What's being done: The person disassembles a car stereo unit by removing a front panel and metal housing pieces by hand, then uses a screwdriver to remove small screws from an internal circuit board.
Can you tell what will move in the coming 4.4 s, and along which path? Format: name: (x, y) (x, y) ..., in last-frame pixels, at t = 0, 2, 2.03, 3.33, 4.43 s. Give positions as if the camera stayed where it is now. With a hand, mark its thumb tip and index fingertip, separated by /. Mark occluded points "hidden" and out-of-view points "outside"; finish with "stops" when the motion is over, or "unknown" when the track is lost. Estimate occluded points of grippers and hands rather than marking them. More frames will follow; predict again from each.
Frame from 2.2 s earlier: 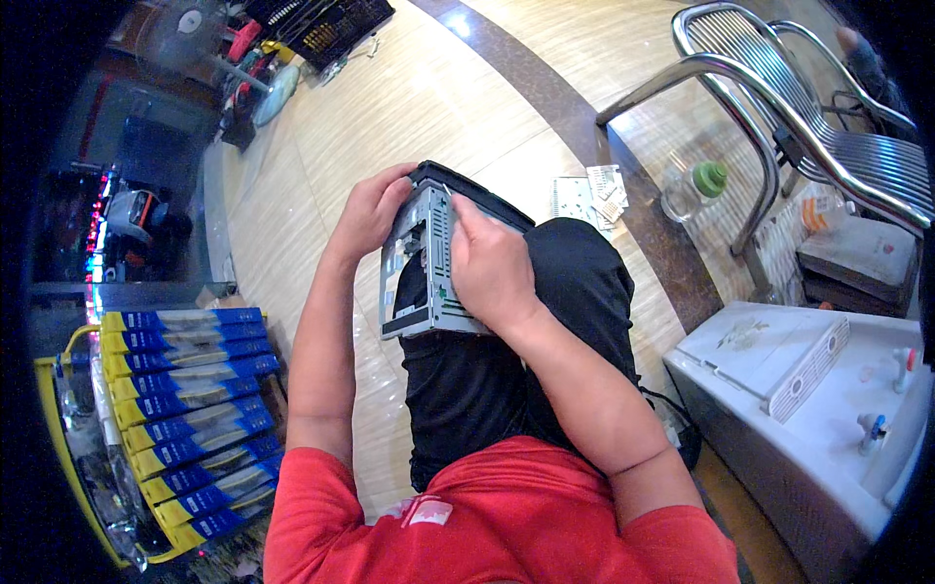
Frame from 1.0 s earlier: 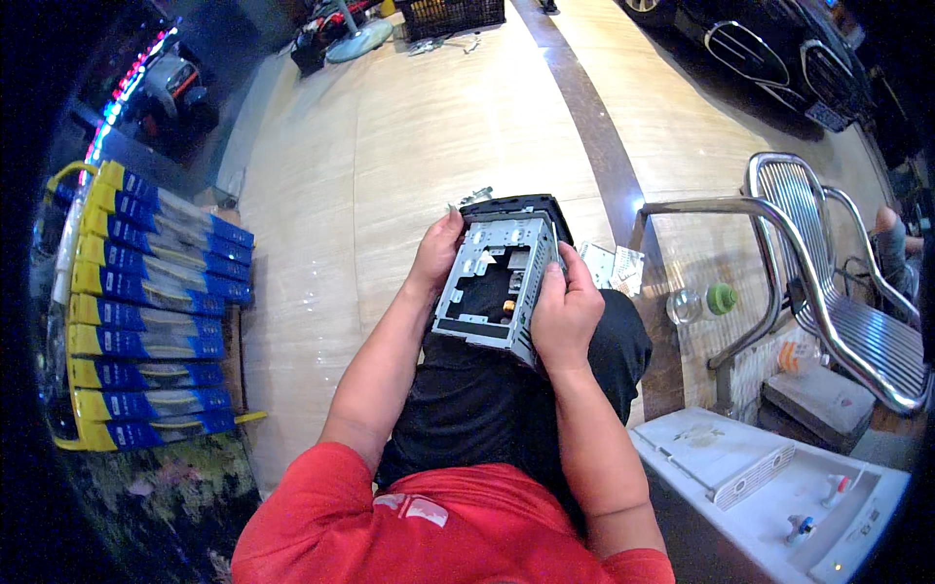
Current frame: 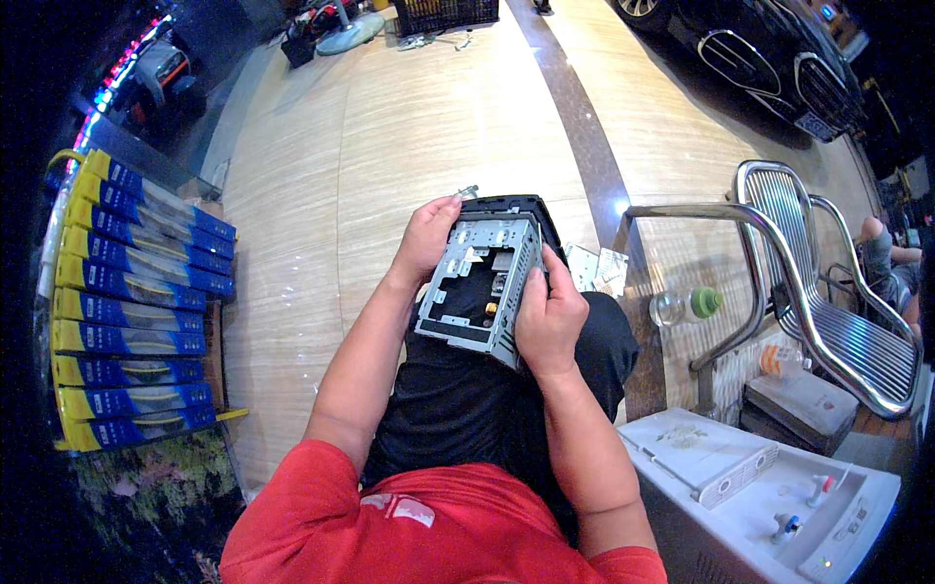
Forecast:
silver metal car stereo chassis: (479, 285) (486, 280) (490, 278) (484, 294) (485, 331)
black stereo front panel with green circuit board: (508, 206) (528, 223) (528, 223) (518, 208) (511, 241)
small thin screwdriver: (541, 244) (522, 226) (522, 226) (603, 247) (618, 273)
left hand: (457, 198)/(476, 205) (483, 258)/(451, 227) (483, 263)/(450, 224) (446, 272)/(437, 194) (419, 308)/(416, 235)
right hand: (540, 270)/(545, 246) (515, 263)/(528, 239) (515, 263)/(526, 239) (578, 251)/(578, 240) (578, 264)/(590, 249)

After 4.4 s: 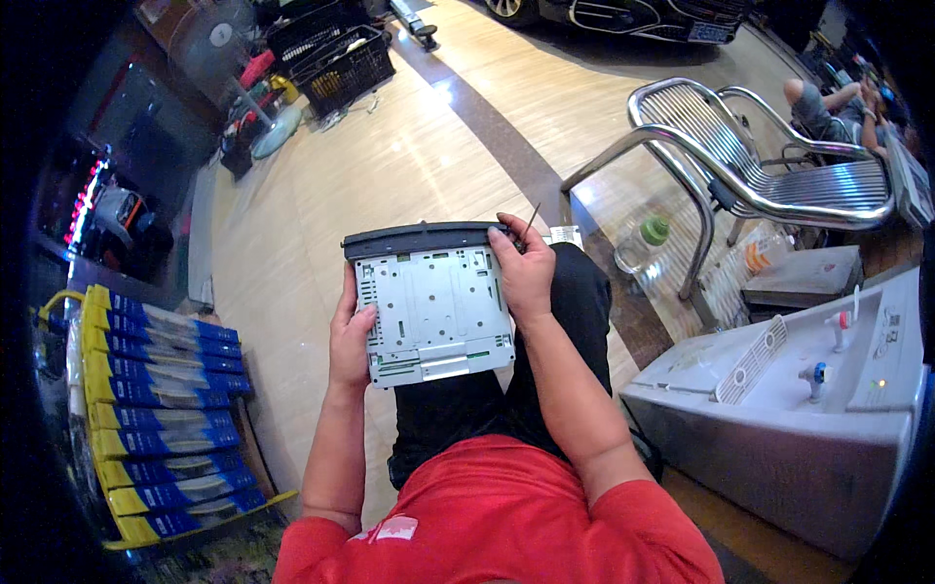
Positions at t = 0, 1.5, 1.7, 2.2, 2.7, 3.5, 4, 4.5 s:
silver metal car stereo chassis: (435, 314) (469, 324) (470, 324) (470, 321) (469, 323) (472, 315) (465, 313) (463, 313)
black stereo front panel with green circuit board: (427, 237) (455, 257) (459, 256) (463, 257) (462, 257) (460, 247) (463, 244) (487, 241)
small thin screwdriver: (527, 226) (548, 233) (552, 235) (531, 270) (528, 272) (527, 260) (522, 261) (511, 264)
left hand: (374, 311)/(358, 260) (434, 317)/(382, 268) (438, 315)/(380, 273) (430, 322)/(378, 278) (434, 320)/(378, 276) (437, 316)/(392, 270) (425, 298)/(382, 240) (464, 252)/(448, 232)
right hand: (489, 233)/(497, 218) (521, 245)/(527, 237) (531, 248)/(541, 232) (541, 299)/(542, 273) (547, 303)/(536, 274) (543, 282)/(537, 256) (527, 287)/(534, 265) (497, 292)/(525, 277)

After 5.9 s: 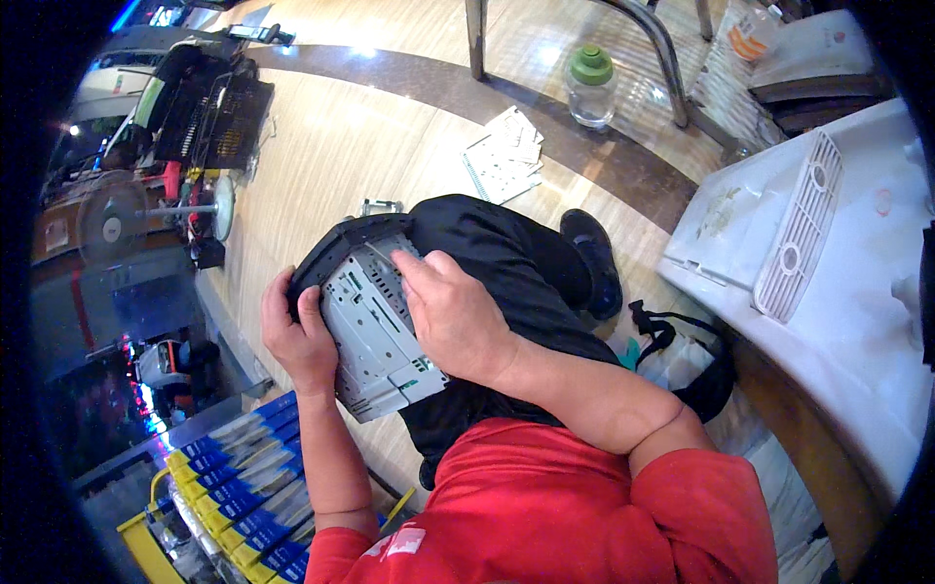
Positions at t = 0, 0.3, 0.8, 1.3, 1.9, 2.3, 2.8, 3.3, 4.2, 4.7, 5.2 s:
black stereo front panel with green circuit board: (343, 239) (344, 239) (342, 239) (345, 239) (342, 243) (344, 249) (347, 244) (346, 244) (346, 243) (352, 246) (328, 263)
small thin screwdriver: (383, 255) (383, 258) (381, 257) (383, 261) (380, 262) (380, 260) (414, 266) (418, 252) (414, 245) (394, 270) (356, 269)
left hand: (304, 289)/(289, 271) (306, 288)/(290, 273) (301, 292)/(290, 274) (307, 288)/(291, 270) (310, 291)/(294, 277) (315, 292)/(295, 274) (312, 289)/(295, 272) (311, 288)/(293, 275) (314, 293)/(294, 276) (329, 287)/(301, 268) (337, 282)/(309, 261)
right hand: (412, 286)/(404, 256) (409, 284)/(402, 261) (400, 268)/(404, 265) (406, 281)/(406, 273) (397, 274)/(400, 267) (397, 277)/(399, 269) (430, 286)/(433, 277) (432, 269)/(429, 260) (429, 258)/(426, 250) (415, 296)/(404, 272) (399, 288)/(375, 267)

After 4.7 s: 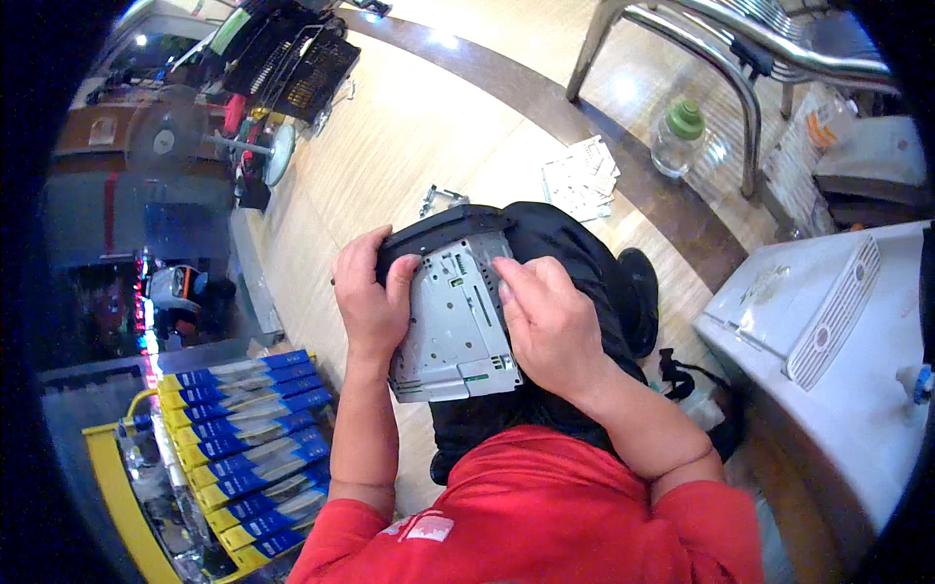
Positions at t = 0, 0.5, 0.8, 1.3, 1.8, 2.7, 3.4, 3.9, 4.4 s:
black stereo front panel with green circuit board: (443, 226) (418, 236) (410, 237) (408, 234) (404, 243) (419, 236) (420, 233) (415, 235) (421, 240)
small thin screwdriver: (492, 261) (455, 250) (444, 252) (450, 244) (461, 242) (465, 242) (397, 273) (393, 268) (408, 272)
left hand: (408, 259)/(384, 233) (421, 257)/(399, 229) (419, 255)/(397, 229) (421, 251)/(396, 227) (375, 289)/(341, 259) (379, 279)/(363, 251) (384, 276)/(365, 252) stops
right hand: (507, 291)/(502, 266) (494, 280)/(476, 254) (483, 280)/(464, 255) (480, 267)/(464, 245) (487, 261)/(473, 243) (495, 264)/(475, 245) (431, 292)/(412, 274) (415, 274)/(403, 263) (425, 284)/(415, 271)

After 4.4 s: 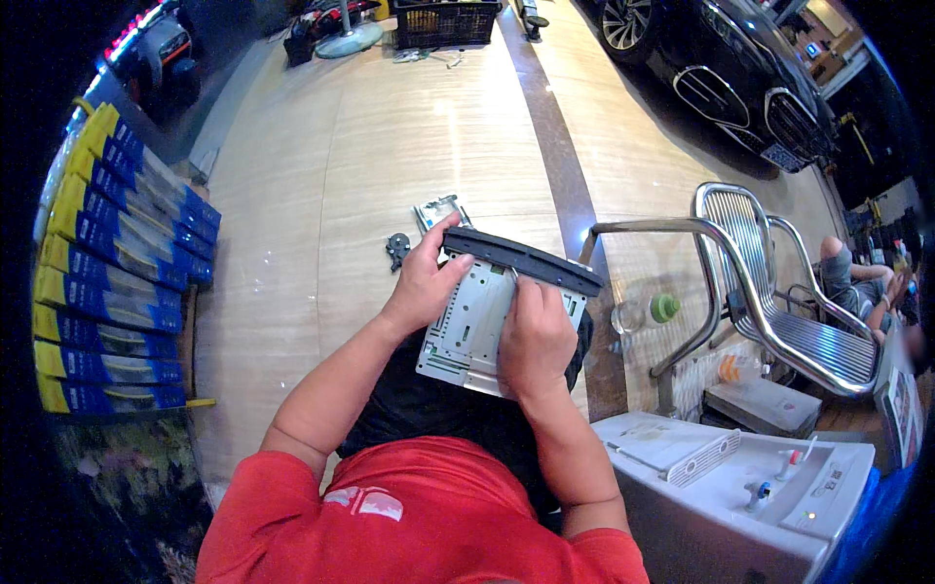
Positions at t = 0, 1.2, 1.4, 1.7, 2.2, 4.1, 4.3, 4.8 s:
silver metal car stereo chassis: (484, 324) (478, 324) (478, 323) (477, 323) (479, 321) (531, 336) (531, 341) (526, 330)
small thin screwdriver: (516, 276) (484, 263) (483, 260) (481, 260) (485, 251) (574, 297) (569, 296) (575, 289)
left hand: (467, 259)/(457, 219) (472, 260)/(460, 224) (472, 257)/(456, 219) (469, 260)/(443, 231) (467, 257)/(446, 221) (530, 306)/(546, 278) (531, 314)/(542, 286) (527, 302)/(541, 269)
right hand: (520, 294)/(523, 280) (496, 290)/(490, 265) (494, 285)/(489, 261) (493, 284)/(489, 267) (497, 274)/(498, 266) (575, 313)/(577, 314) (568, 308)/(574, 320) (577, 299)/(580, 308)

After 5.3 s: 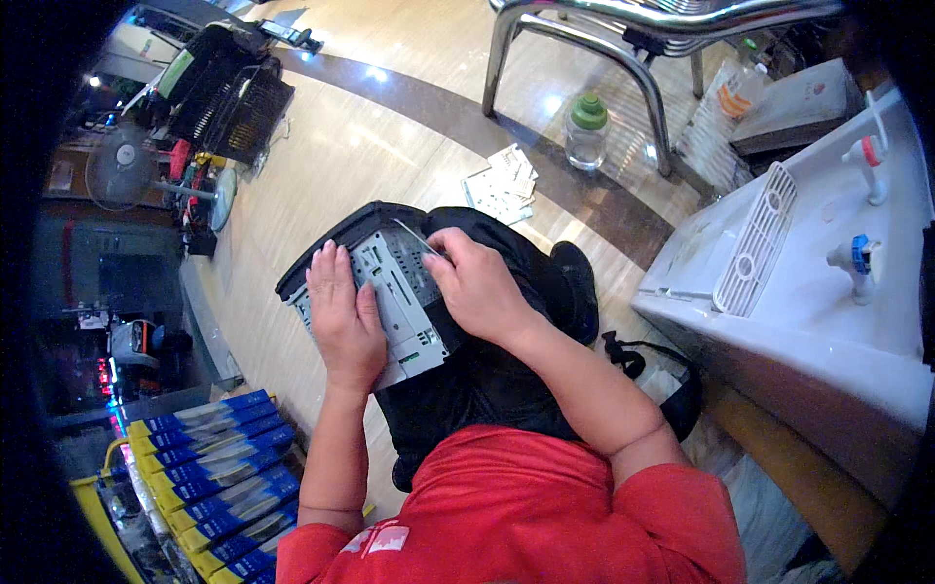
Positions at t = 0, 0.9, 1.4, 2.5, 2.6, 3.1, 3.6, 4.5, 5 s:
silver metal car stereo chassis: (392, 304) (384, 300) (393, 303) (375, 306) (376, 307) (375, 310) (342, 310) (408, 216) (447, 246)
black stereo front panel with green circuit board: (351, 231) (334, 240) (504, 151) (551, 45) stops
small thin screwdriver: (419, 239) (397, 239) (443, 178) hidden hidden hidden (386, 199) hidden hidden
left hand: (365, 286)/(341, 248) (362, 286)/(336, 246) (365, 297)/(336, 249) (299, 303)/(278, 276) (297, 309)/(279, 283) (293, 313)/(323, 296) (257, 350)/(274, 296) (345, 253)/(367, 234) (404, 266)/(410, 256)
right hand: (431, 257)/(436, 246) (412, 250)/(418, 254) (452, 191)/(455, 206) outside/(681, 555) outside/(642, 576) (371, 296)/(387, 256) (366, 219)/(374, 216) (465, 206)/(461, 201) (493, 237)/(498, 235)

